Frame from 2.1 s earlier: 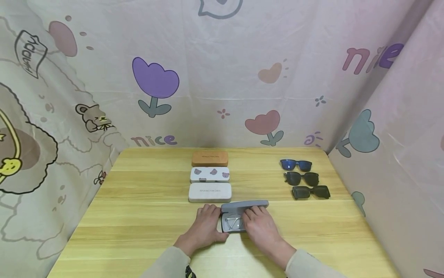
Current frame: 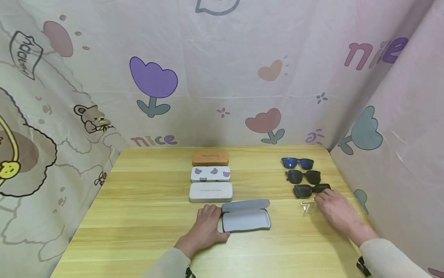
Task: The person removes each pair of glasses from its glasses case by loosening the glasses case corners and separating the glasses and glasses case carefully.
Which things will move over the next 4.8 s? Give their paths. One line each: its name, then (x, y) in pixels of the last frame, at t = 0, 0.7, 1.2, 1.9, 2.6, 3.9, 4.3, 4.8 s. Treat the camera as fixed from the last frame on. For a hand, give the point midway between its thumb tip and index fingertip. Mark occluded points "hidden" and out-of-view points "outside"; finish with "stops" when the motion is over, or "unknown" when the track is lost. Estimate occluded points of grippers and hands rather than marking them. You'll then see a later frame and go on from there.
right hand: (316, 203) (315, 201) (305, 198) (258, 203) (257, 205) (258, 212) (258, 215) (257, 223)

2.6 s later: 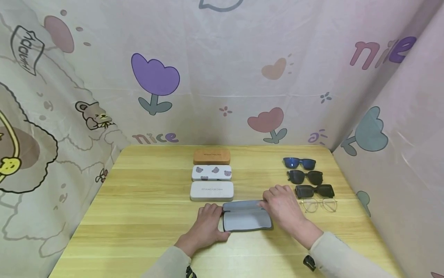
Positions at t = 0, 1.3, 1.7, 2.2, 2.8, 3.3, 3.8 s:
gray glasses case: (247, 217) (247, 218) (247, 218) (246, 217) (245, 218) (243, 218) (223, 218)
left hand: (222, 226) (222, 226) (222, 226) (223, 226) (222, 224) (227, 229) (211, 237)
right hand: (259, 205) (259, 213) (259, 215) (258, 223) (256, 226) (255, 228) (236, 230)

